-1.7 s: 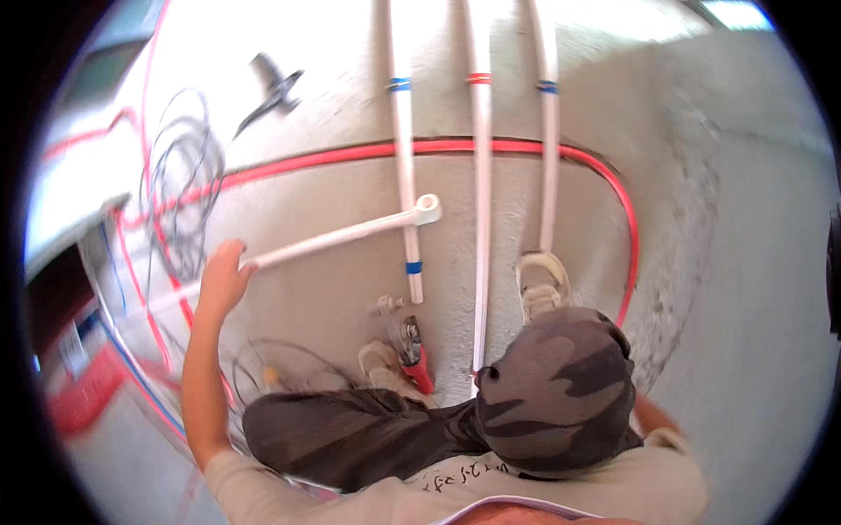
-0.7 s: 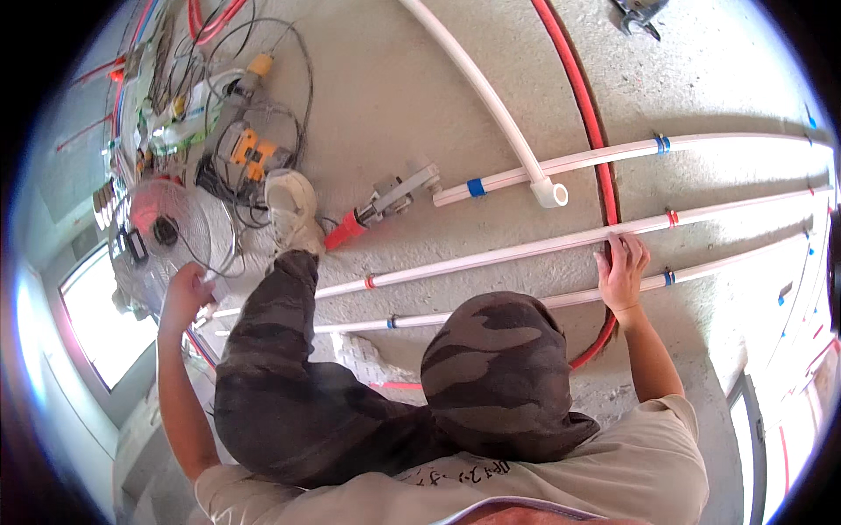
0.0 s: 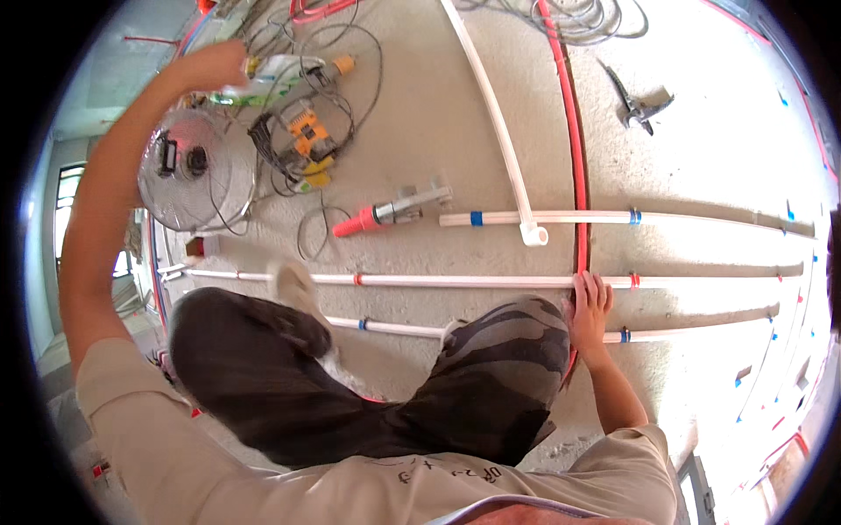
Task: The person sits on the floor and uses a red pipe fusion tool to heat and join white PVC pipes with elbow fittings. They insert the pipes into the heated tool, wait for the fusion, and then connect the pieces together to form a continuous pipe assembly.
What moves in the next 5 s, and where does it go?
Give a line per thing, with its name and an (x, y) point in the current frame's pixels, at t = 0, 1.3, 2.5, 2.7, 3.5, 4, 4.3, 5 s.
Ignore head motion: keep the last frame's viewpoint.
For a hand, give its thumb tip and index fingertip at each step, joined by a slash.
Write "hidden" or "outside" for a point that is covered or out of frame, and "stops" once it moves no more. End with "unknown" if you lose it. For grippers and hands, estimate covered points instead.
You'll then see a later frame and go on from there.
red pipe fusion tool: (384, 214) (384, 214) (389, 220) (365, 222) (368, 158) (441, 257) (494, 254) (488, 76)
white pipe with elbow fitting: (489, 98) (489, 98) (445, 53) (448, 51) (428, 52) stops
left hand: (234, 86)/(221, 83) (427, 328)/(430, 334) (381, 244)/(382, 229) (366, 254)/(368, 239) (389, 224)/(378, 192) (425, 344)/(455, 305) (445, 245)/(452, 234) (455, 136)/(461, 126)
right hand: (569, 304)/(579, 277) (595, 238)/(603, 232) (491, 195)/(500, 195) (478, 189)/(485, 189) (411, 214)/(430, 200) (432, 323)/(443, 298) (464, 296)/(470, 286) (578, 120)/(603, 111)

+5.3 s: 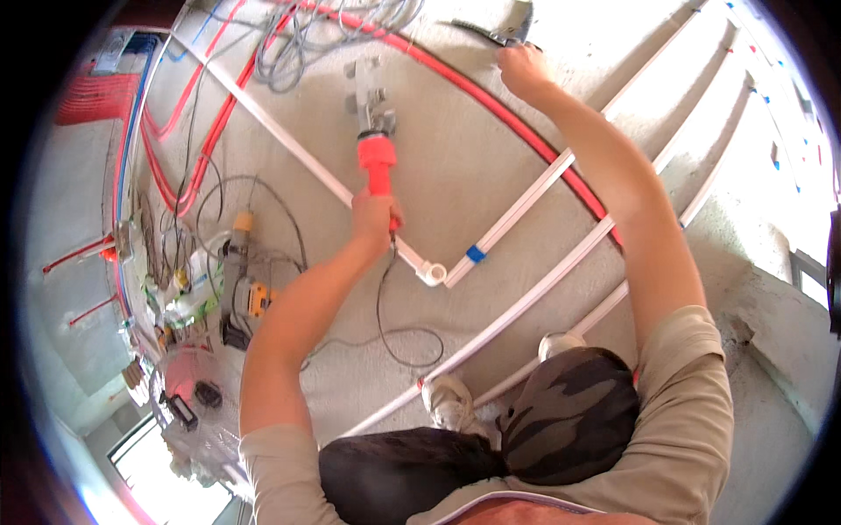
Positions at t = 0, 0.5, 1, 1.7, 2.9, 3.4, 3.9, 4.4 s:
red pipe fusion tool: (374, 135) (372, 133) (371, 135) (371, 135) (600, 256) (597, 278) (552, 278) (531, 287)
white pipe with elbow fitting: (289, 142) (289, 142) (317, 170) (322, 173) (335, 180) (328, 176) (343, 203) (347, 243)
black pipe cutter: (510, 35) (483, 139) (491, 167) (493, 209) stops
white pipe with blue tape: (559, 167) (559, 167) (549, 177) (570, 153) (548, 176) stops
left hand: (397, 206)/(390, 194) (404, 203)/(385, 189) (465, 270)/(463, 249) (455, 272)/(449, 249) (472, 304)/(456, 284) (451, 271)/(442, 264) (413, 254)/(400, 257) (415, 291)/(411, 292)
right hand: (507, 71)/(503, 66) (515, 139)/(499, 121) (513, 147)/(497, 147) (504, 187)/(490, 185) (575, 334)/(574, 316) (588, 353)/(586, 331) (568, 320)/(571, 313) (553, 347)/(555, 334)

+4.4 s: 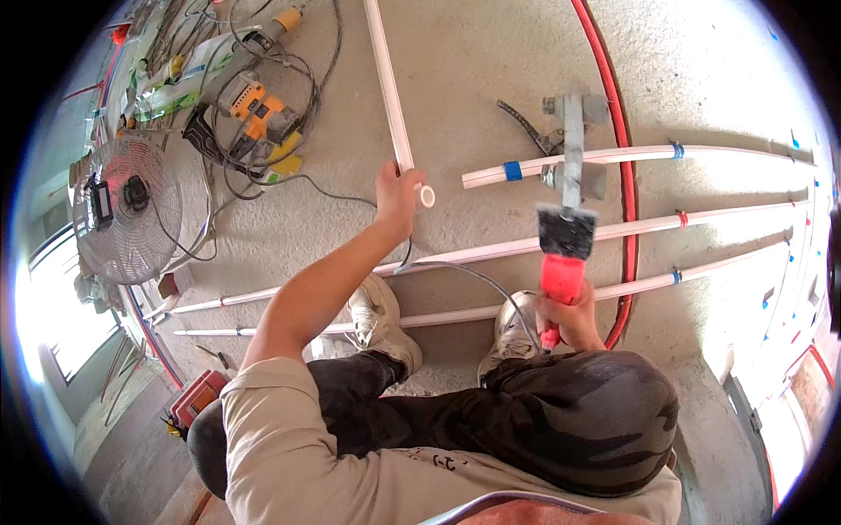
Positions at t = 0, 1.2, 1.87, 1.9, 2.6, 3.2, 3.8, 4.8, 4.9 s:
red pipe fusion tool: (566, 230) (452, 246) (492, 253) (494, 254) (497, 269) (482, 253) (456, 238) (457, 225) (457, 225)
white pipe with elbow fitting: (389, 85) (371, 100) (354, 54) (354, 52) (345, 55) (352, 40) (360, 93) (385, 121) (385, 123)
left hand: (418, 175)/(412, 174) (402, 237)/(403, 238) (417, 238)/(410, 237) (416, 240)/(408, 241) (413, 230)/(405, 228) (412, 197)/(406, 197) (377, 168)/(389, 180) (397, 159)/(409, 169) (399, 158)/(410, 169)
right hand: (534, 303)/(541, 292) (456, 308)/(457, 295) (478, 310)/(486, 304) (479, 310)/(487, 305) (484, 319)/(495, 316) (484, 301)/(485, 283) (459, 305)/(463, 291) (455, 299)/(460, 287) (456, 299)/(460, 287)

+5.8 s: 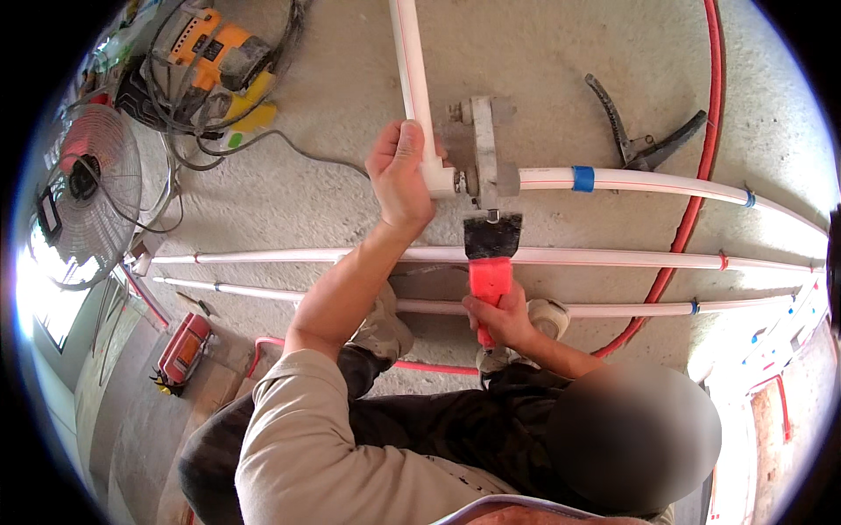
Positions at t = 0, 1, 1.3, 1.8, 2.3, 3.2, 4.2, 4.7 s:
white pipe with elbow fitting: (410, 66) (413, 73) (414, 74) (419, 75) (429, 83) (430, 86) (436, 73) (426, 35)
white pipe with blue tape: (686, 186) (686, 186) (686, 186) (686, 186) (693, 187) (689, 187) (693, 187) (703, 191)
left hand: (407, 122)/(428, 131) (408, 123)/(427, 131) (410, 123)/(428, 131) (407, 121)/(435, 134) (420, 121)/(443, 130) (423, 125)/(446, 126) (437, 118)/(444, 137) (442, 116)/(448, 132)
right hand: (467, 301)/(472, 290) (465, 301)/(472, 290) (464, 302)/(469, 286) (558, 284)/(561, 247) (619, 194)/(638, 171) (610, 192)/(630, 172) (611, 189)/(630, 177) (556, 298)/(565, 273)

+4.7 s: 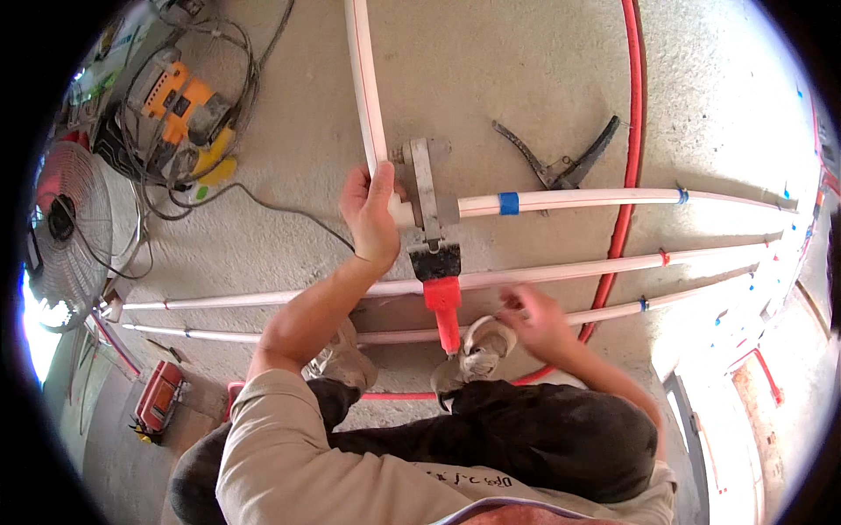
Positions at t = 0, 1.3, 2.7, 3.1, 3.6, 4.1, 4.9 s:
red pipe fusion tool: (435, 260) (437, 260) (434, 257) (434, 256) (430, 285) (481, 295) (689, 203)
white pipe with elbow fitting: (365, 89) (354, 82) (360, 58) (359, 29) (330, 56) (349, 71) (401, 136)
left hand: (381, 164)/(388, 177) (345, 167)/(378, 175) (357, 162)/(389, 175) (365, 158)/(386, 178) (336, 154)/(365, 172) (345, 157)/(371, 181) (401, 164)/(414, 190)
right hand: (501, 316)/(507, 291) (421, 325)/(416, 312) (411, 309)/(425, 318) (413, 311)/(423, 312) (412, 348)/(422, 338) (470, 342)/(477, 342) (623, 250)/(630, 246)

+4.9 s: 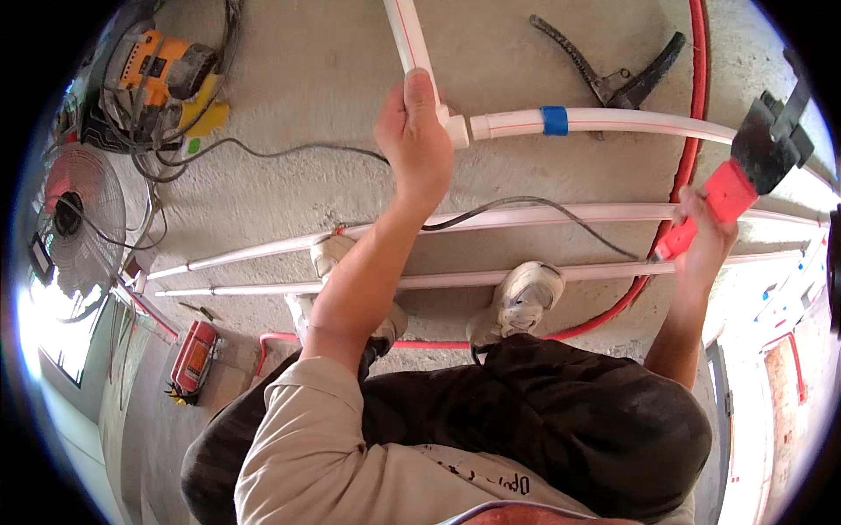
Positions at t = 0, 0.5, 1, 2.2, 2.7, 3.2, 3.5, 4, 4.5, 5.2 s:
red pipe fusion tool: (765, 151) (750, 121) (748, 118) (721, 97) (722, 106) (721, 96) (721, 88) hidden hidden hidden
white pipe with elbow fitting: (411, 46) (416, 51) (415, 41) (405, 16) (416, 35) (406, 18) outside outside (415, 8) (425, 19)
black pipe cutter: (615, 92) (615, 92) (615, 92) (615, 92) (615, 92) (615, 92) (615, 92) (615, 92) (615, 92) (631, 73)
white pipe with blue tape: (664, 123) (656, 122) (659, 123) (647, 130) (649, 136) (646, 131) (643, 124) (684, 125) stops
left hand: (413, 77)/(435, 108) (415, 71)/(442, 99) (414, 70)/(444, 95) (408, 78)/(440, 101) (422, 80)/(451, 100) (409, 75)/(442, 94) (398, 82)/(423, 98) (414, 71)/(436, 90) (428, 69)/(453, 87) (442, 72)/(459, 93)
right hand: (689, 194)/(697, 190) (692, 152)/(699, 142) (696, 142)/(703, 135) (679, 132)/(690, 135) (682, 137)/(695, 130) (679, 132)/(689, 129) (675, 129)/(683, 131) (750, 130)/(756, 128) (755, 106)/(764, 116) (566, 50)/(579, 45)

